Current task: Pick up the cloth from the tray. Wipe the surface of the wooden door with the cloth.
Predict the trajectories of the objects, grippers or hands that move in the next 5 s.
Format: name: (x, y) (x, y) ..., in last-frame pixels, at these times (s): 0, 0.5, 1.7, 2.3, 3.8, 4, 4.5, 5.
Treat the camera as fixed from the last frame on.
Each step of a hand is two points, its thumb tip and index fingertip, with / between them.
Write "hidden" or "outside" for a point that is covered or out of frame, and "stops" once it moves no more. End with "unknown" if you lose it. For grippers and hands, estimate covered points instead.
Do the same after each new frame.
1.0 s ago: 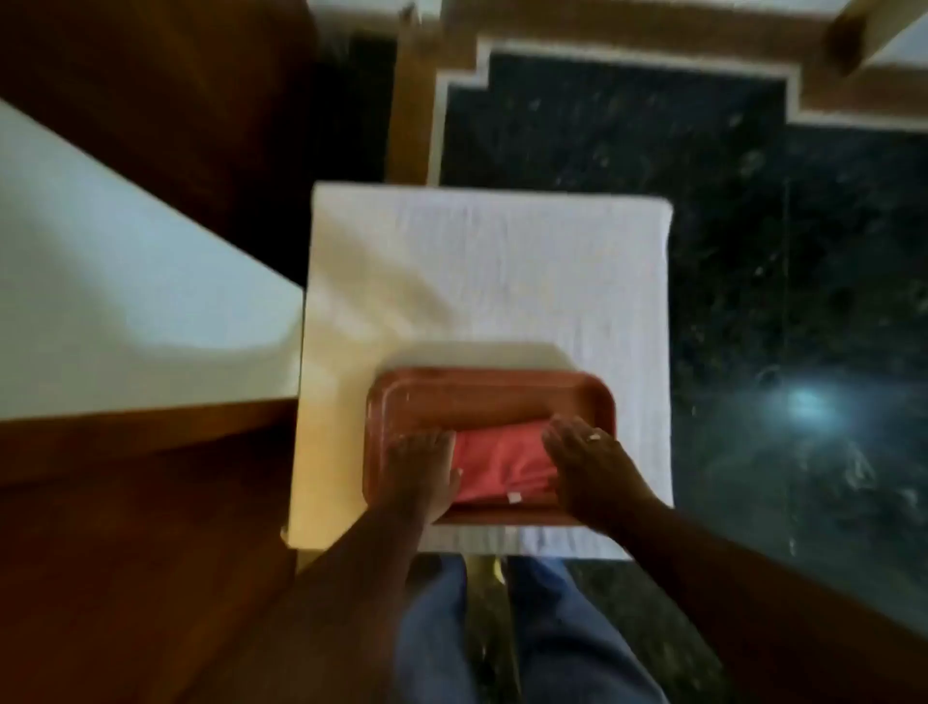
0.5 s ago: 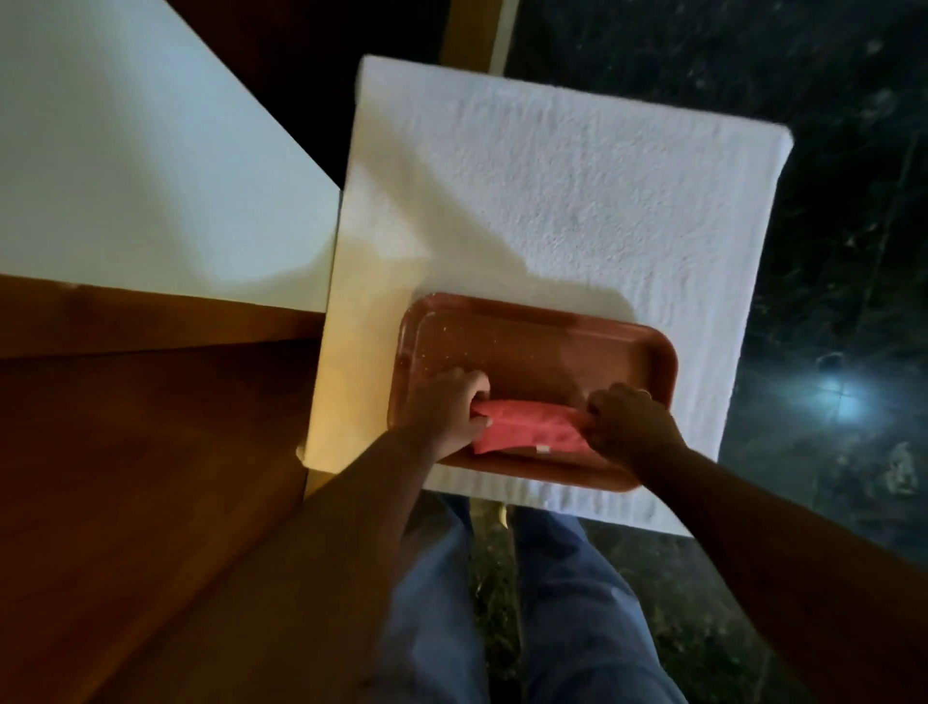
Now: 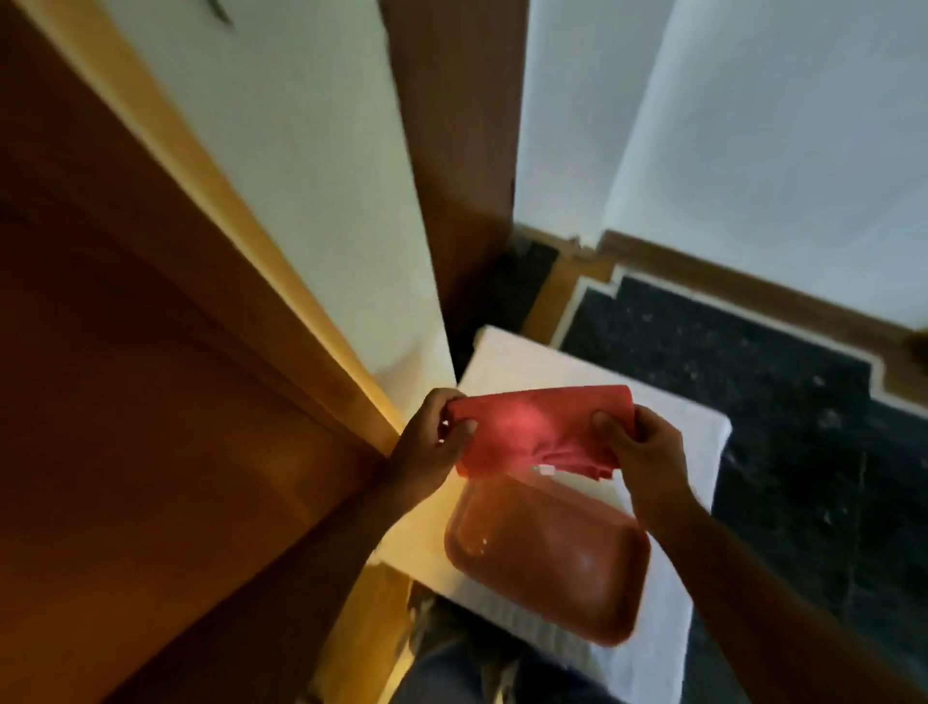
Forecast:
red folded cloth: (539, 430) outside hidden hidden hidden hidden hidden hidden
left hand: (483, 419)/(472, 403) outside unknown
right hand: (595, 419)/(597, 416) outside unknown

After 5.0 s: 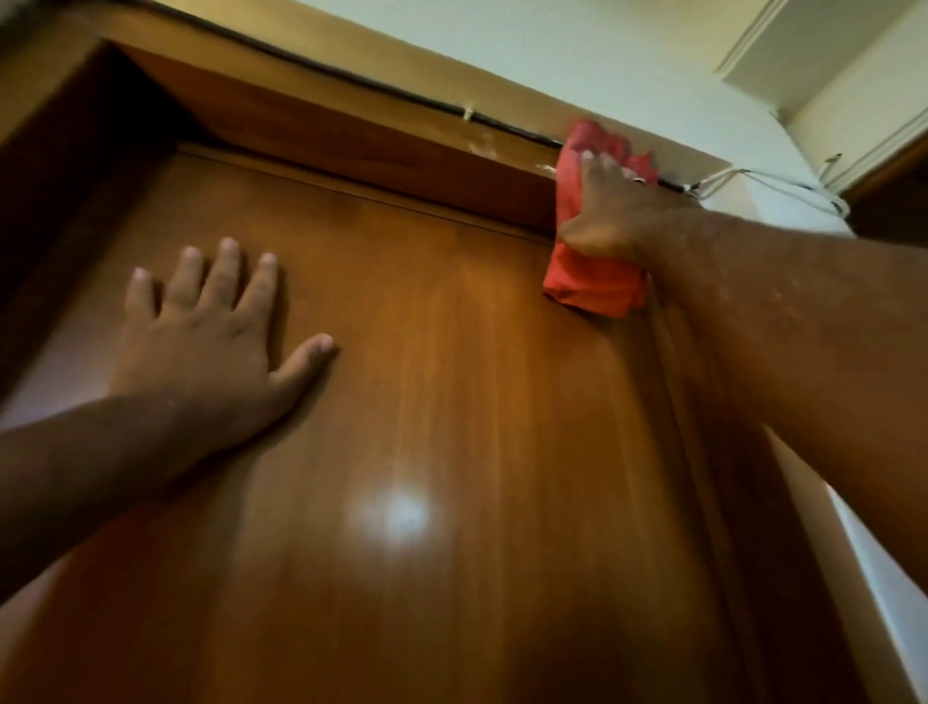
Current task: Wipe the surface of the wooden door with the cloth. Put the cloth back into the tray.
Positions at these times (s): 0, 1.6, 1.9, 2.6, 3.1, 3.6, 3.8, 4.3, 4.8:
red folded cloth: (596, 221) hidden (702, 251) (770, 535) (801, 615) outside outside hidden hidden
left hand: (334, 330)/(269, 251) (312, 354)/(269, 284) (542, 448)/(493, 362) (605, 553)/(547, 450) (601, 548)/(547, 441) outside/(580, 564) outside unknown

